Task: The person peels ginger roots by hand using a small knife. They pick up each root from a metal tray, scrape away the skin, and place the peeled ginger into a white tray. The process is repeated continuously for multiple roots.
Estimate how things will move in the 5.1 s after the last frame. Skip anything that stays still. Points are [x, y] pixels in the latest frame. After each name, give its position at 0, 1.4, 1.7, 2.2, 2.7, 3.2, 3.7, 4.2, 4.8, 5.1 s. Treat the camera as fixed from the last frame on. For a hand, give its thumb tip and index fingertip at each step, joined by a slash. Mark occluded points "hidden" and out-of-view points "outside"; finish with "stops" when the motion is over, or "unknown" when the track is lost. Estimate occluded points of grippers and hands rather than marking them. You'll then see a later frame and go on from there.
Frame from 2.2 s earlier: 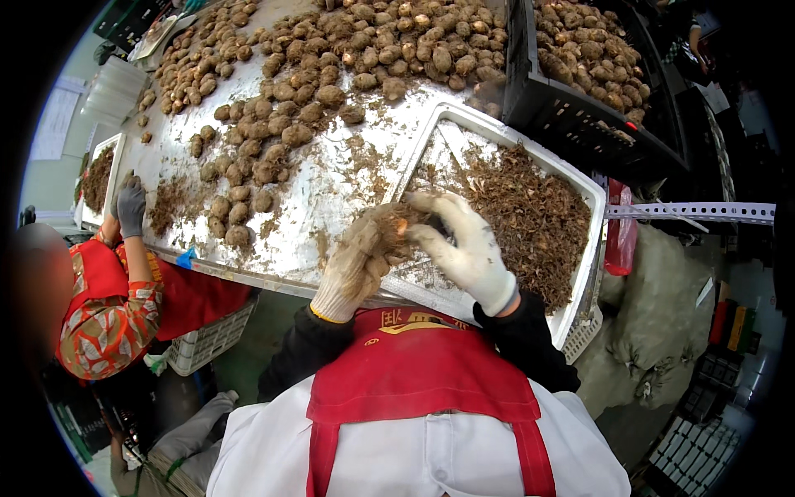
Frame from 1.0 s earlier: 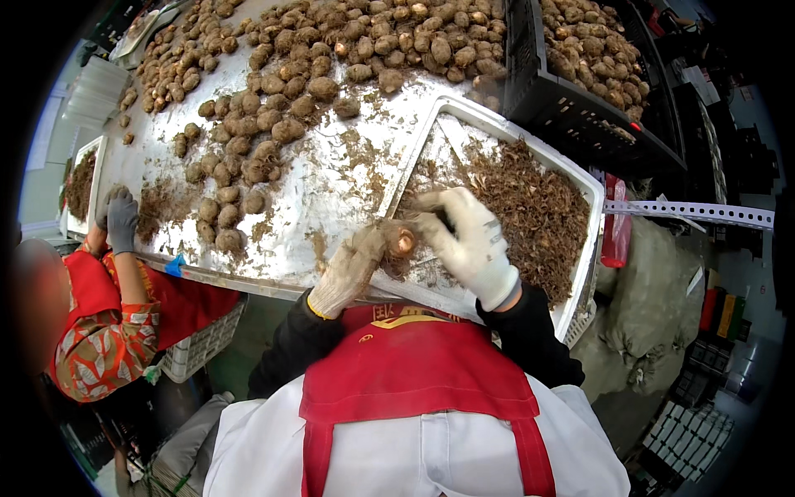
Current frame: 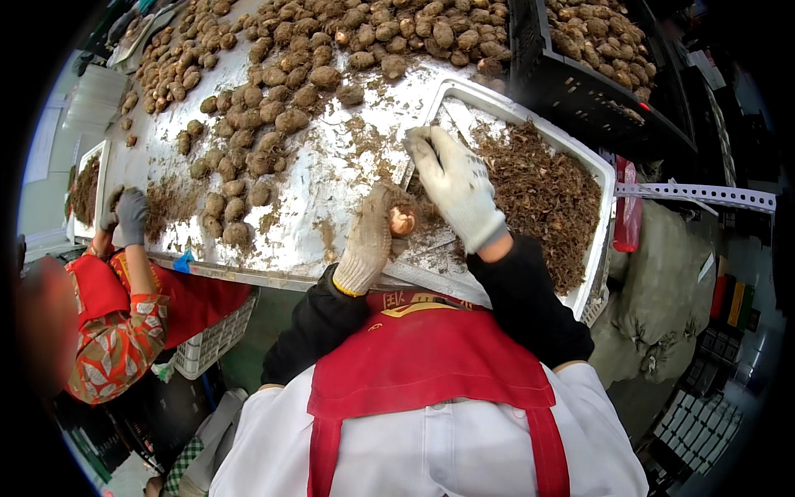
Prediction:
brown hairy taro root: [400, 220] [406, 240] [408, 235] [375, 213] [366, 223] [265, 301] [260, 291] [255, 279] [296, 244] [322, 212]
left hand: [384, 199]/[399, 195] [384, 205]/[403, 209] [391, 219]/[408, 210] [362, 204]/[383, 189] [332, 217]/[361, 195] [242, 290]/[255, 299] [254, 284]/[268, 282] [226, 279]/[243, 264] [279, 232]/[288, 221] [293, 191]/[323, 194]
right hand: [409, 146]/[410, 145] [421, 223]/[422, 207] [456, 186]/[456, 179] [432, 220]/[429, 193] [416, 230]/[414, 222] [415, 239]/[413, 233] [412, 249]/[409, 244] [410, 254]/[405, 248] [422, 257]/[418, 249] [426, 260]/[424, 249]

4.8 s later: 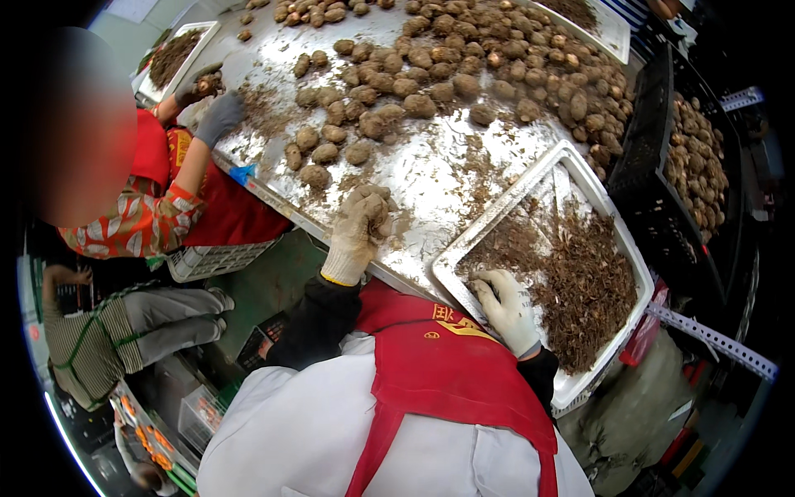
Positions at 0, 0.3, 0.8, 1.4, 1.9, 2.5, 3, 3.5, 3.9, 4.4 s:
brown hairy taro root: [379, 216] [428, 203] [442, 208] [643, 173] hidden hidden hidden hidden hidden hidden
left hand: [370, 197]/[382, 192] [415, 171]/[436, 189] [431, 171]/[458, 194] [647, 148]/[648, 154] [448, 175]/[452, 152] [449, 180]/[456, 156] stops
right hand: [480, 287]/[479, 278] [483, 291]/[485, 280] [483, 291]/[483, 285] [498, 298]/[497, 291] [557, 225]/[559, 211] [580, 148]/[600, 158] [566, 122]/[605, 108] [512, 56]/[526, 47] [590, 105]/[603, 118] [565, 102]/[584, 122]

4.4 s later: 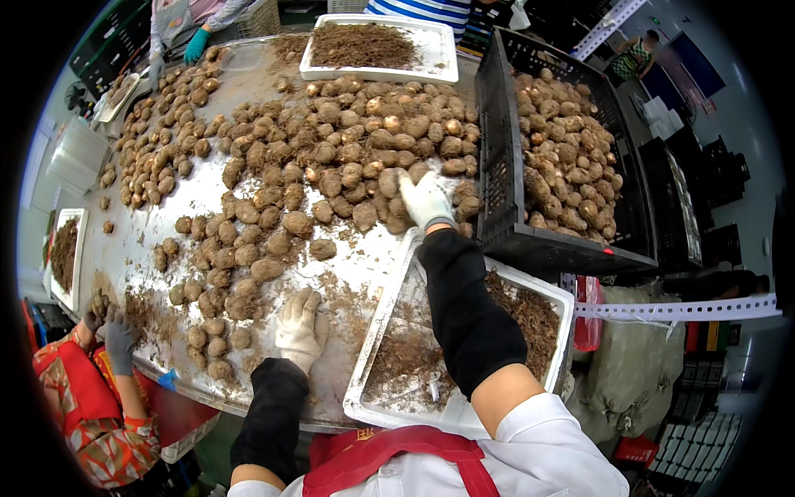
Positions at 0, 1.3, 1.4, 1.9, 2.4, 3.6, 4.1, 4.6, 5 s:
small blue-handled knife: hidden hidden hidden hidden hidden [437, 332] [435, 323] [434, 353] hidden
pink-tipped taro root: hidden hidden hidden hidden hidden [402, 347] [427, 387] [416, 379] [405, 355]
left hand: [321, 319]/[318, 295] [319, 317]/[316, 294] [317, 318]/[314, 294] [322, 318]/[317, 294] [323, 320]/[318, 297] [385, 344]/[404, 325] [420, 382]/[433, 374] [402, 359]/[428, 349] [388, 348]/[407, 328]
right hand: [400, 173]/[431, 175] [361, 221]/[381, 208] [378, 212]/[389, 207] [420, 200]/[433, 192] [385, 161]/[396, 147] [401, 360]/[437, 310] [436, 340]/[433, 323] [448, 378]/[443, 353] [437, 376]/[441, 368]

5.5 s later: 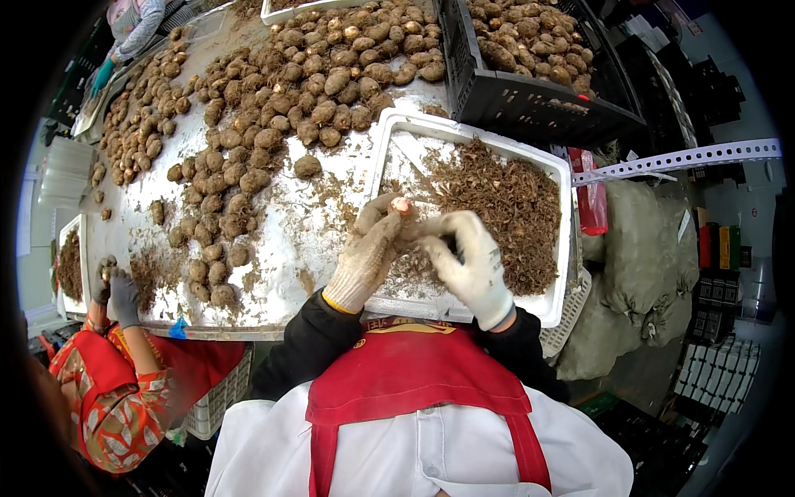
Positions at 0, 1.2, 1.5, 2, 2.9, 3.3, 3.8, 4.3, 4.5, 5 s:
small blue-handled knife: hidden [398, 221] [402, 223] [417, 226] [440, 231] [394, 193] [416, 235] [437, 238] [431, 235] [446, 247]
pink-tipped taro root: [400, 217] [392, 249] [408, 246] [343, 219] hidden hidden hidden hidden hidden hidden
round brown taro root: hidden hidden hidden hidden [333, 116] [390, 213] [403, 229] [415, 232] [412, 233] [422, 235]
left hand: [389, 215]/[398, 196] [396, 239]/[400, 227] [387, 244]/[396, 235] [322, 191]/[349, 199] [332, 119]/[325, 110] [370, 223]/[381, 188] [390, 223]/[399, 210] [388, 221]/[403, 215] [394, 229]/[401, 220] [396, 225]/[409, 217]
right hand: [427, 245]/[431, 231] [405, 259]/[403, 227] [407, 263]/[406, 228] [411, 246]/[419, 206] [434, 248]/[435, 224] [407, 212]/[401, 193] [424, 218]/[415, 203] [446, 221]/[424, 207] [434, 225]/[423, 209] [452, 230]/[427, 209]

